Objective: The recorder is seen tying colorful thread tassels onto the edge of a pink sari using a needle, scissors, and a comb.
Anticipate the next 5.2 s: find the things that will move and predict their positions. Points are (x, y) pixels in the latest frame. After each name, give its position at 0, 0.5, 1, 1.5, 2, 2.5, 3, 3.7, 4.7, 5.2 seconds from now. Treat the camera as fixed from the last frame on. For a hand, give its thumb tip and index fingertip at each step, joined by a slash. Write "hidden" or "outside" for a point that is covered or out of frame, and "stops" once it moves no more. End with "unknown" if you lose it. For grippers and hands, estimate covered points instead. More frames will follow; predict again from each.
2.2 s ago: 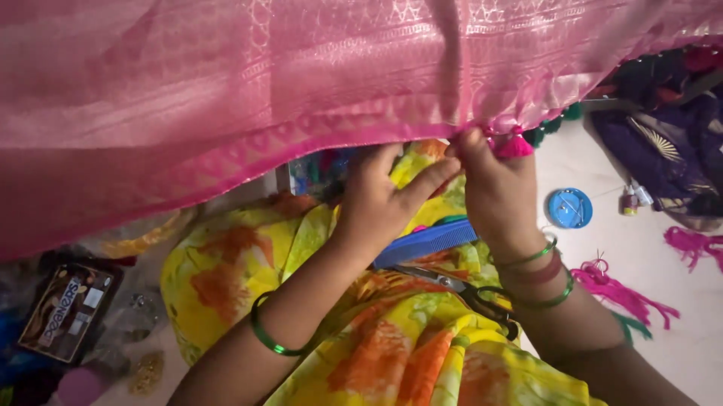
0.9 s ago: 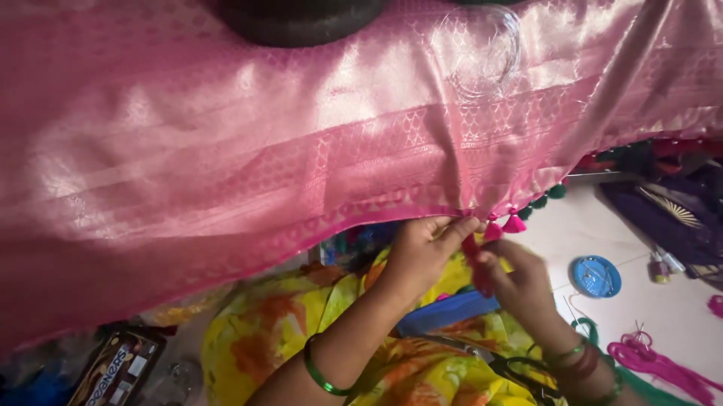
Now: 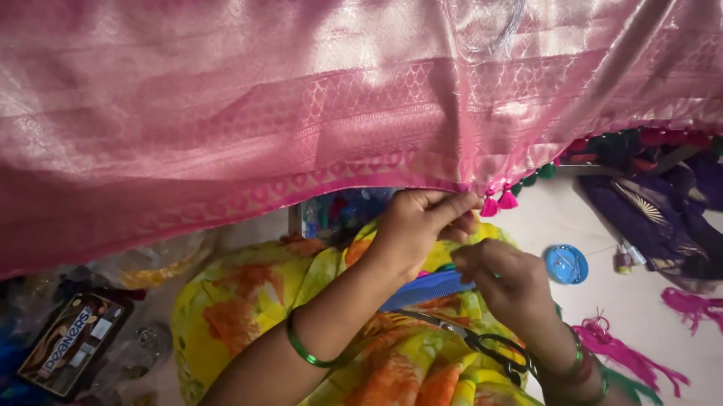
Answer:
pink thread bundle: (461, 226) (458, 207) hidden hidden hidden hidden hidden (415, 210) (397, 216) (416, 216)
pink silk sari: (339, 101) (344, 108) (342, 115) (343, 113) (338, 115) (326, 126) (338, 111) (335, 114) (353, 112) (366, 107)
left hand: (467, 200)/(475, 208) (452, 187)/(464, 194) (450, 209)/(460, 208) (448, 191)/(445, 196) (448, 205)/(454, 201) (433, 203)/(434, 180) (433, 197)/(434, 192) (435, 210)/(436, 192) (425, 204)/(416, 203) (444, 208)/(440, 204)
right hand: (484, 267)/(472, 256) (712, 261)/(710, 265) (457, 257)/(445, 216) (458, 245)/(459, 236) (450, 191)/(421, 188) (429, 168)/(422, 157) (471, 201)/(461, 188) (444, 180)/(429, 169) (436, 193)/(410, 184) (467, 199)/(466, 191)

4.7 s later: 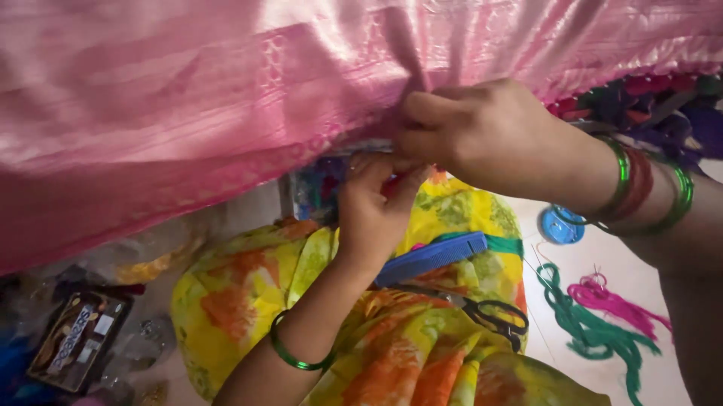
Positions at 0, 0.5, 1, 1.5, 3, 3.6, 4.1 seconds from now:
pink thread bundle: (392, 183) (412, 182) (432, 182) (428, 188) hidden hidden hidden
pink silk sari: (339, 73) (353, 70) (364, 71) (362, 73) (352, 97) (355, 96) (345, 94)
left hand: (420, 169)/(410, 168) (441, 174)/(436, 170) (434, 164)/(422, 161) (417, 166)/(407, 166) (438, 180)/(435, 176) (441, 179)/(441, 170) (442, 180)/(438, 178)
right hand: (430, 154)/(402, 145) (463, 161)/(461, 153) (453, 163)/(451, 167) (448, 167)/(452, 166) (443, 161)/(449, 155) (469, 186)/(460, 178) (455, 167)/(460, 148)

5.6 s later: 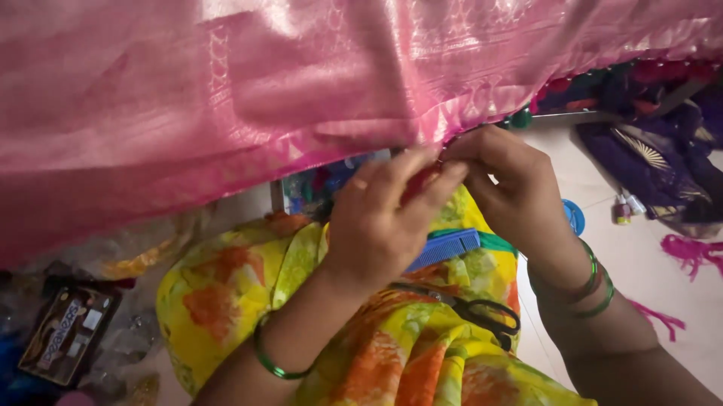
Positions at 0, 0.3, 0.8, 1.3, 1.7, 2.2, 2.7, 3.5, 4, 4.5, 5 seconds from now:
black-handled scissors: (458, 303) (458, 303) (458, 303) (458, 303) (458, 303) (458, 303) (458, 303) (458, 303) (458, 303) (458, 303) (438, 299)
pink thread bundle: (420, 183) (431, 184) (423, 178) (419, 175) hidden hidden hidden hidden (432, 195) (412, 165) (409, 156)
pink silk sari: (339, 79) (343, 78) (336, 82) (334, 70) (333, 70) (329, 72) (328, 76) (344, 70) (346, 78) (328, 62) (328, 62)
left hand: (440, 179)/(441, 167) (419, 154)/(421, 138) (409, 168)/(411, 157) (408, 144)/(399, 151) (429, 163)/(426, 160) (424, 162)/(415, 161) (415, 161)/(403, 163) (448, 184)/(441, 175) (415, 161)/(419, 158) (430, 195)/(421, 194) (408, 179)/(402, 178)
right hand: (455, 166)/(453, 158) (456, 165)/(462, 152) (456, 165)/(457, 152) (469, 161)/(444, 153) (445, 175)/(445, 161) (436, 154)/(452, 130) (437, 155)/(422, 142) (470, 184)/(480, 159) (478, 166)/(490, 161) (441, 211)/(435, 205) (480, 326)/(459, 306)

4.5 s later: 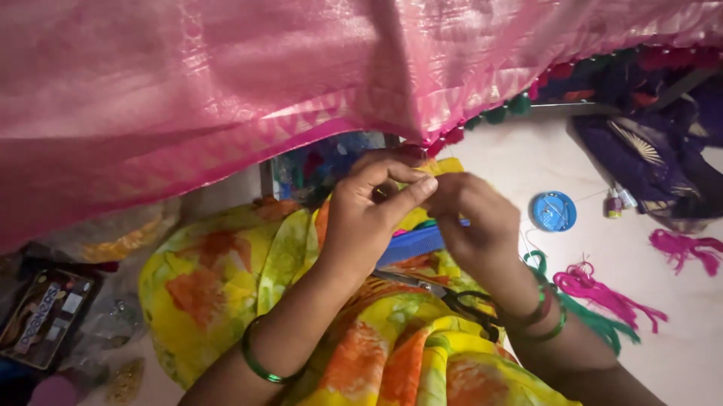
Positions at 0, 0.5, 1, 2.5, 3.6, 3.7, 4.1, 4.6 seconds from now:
black-handled scissors: (443, 293) (433, 292) (487, 302) (562, 186) (517, 159) (521, 181) (457, 293) (455, 293)
pink thread bundle: (409, 155) (406, 145) (408, 127) (409, 156) (409, 159) (391, 174) (389, 191) (385, 219)
left hand: (427, 185)/(417, 185) (404, 168)/(398, 168) (400, 144)/(391, 143) (415, 129)/(416, 132) (404, 148)/(407, 146) (394, 152)/(400, 152) (404, 180)/(414, 182) (390, 201)/(410, 204)
right hand: (438, 202)/(432, 195) (474, 318)/(454, 298) (514, 325)/(499, 312) (577, 256)/(594, 205) (553, 215)/(566, 188) (555, 228)/(552, 209) (488, 304)/(461, 282) (399, 246)/(371, 237)

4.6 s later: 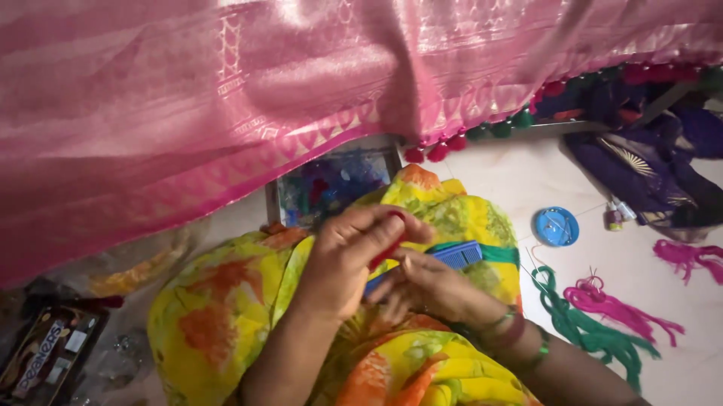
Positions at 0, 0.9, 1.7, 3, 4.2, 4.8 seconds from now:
pink thread bundle: (386, 239) (563, 211) (529, 247) (199, 348) (206, 343) (206, 343)
pink silk sari: (328, 73) (345, 76) (182, 159) stops
left hand: (391, 221)/(411, 223) (399, 142)/(413, 137) (417, 227)/(415, 223) (166, 366)/(157, 341) (408, 256)/(412, 250) (407, 251)/(407, 248)
right hand: (402, 266)/(373, 257) (598, 200)/(613, 173) (539, 233)/(533, 225) (286, 298)/(277, 287) (465, 299)/(458, 286) (436, 258)/(432, 249)

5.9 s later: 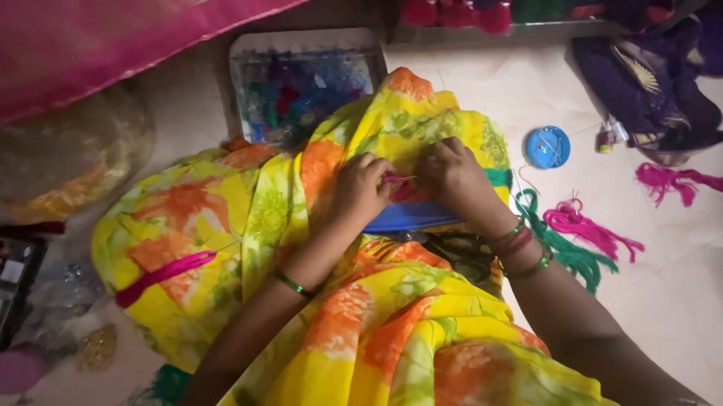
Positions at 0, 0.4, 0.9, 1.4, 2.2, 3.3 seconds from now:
blue comb: (413, 217) (413, 217) (413, 217) (385, 215) (502, 233) (511, 136)
green thread bundle with needle: (497, 177) (475, 171) (413, 177) (186, 138) (576, 158) (484, 159)
left hand: (391, 184)/(390, 173) (398, 186)/(390, 165) (396, 136)/(401, 125) (157, 104)/(171, 94) (576, 127)/(570, 122) (429, 197)/(433, 201)
right hand: (421, 186)/(418, 176) (459, 173)/(457, 162) (417, 162)/(409, 159) (416, 227)/(404, 206) (525, 241)/(526, 224) (521, 190)/(523, 186)

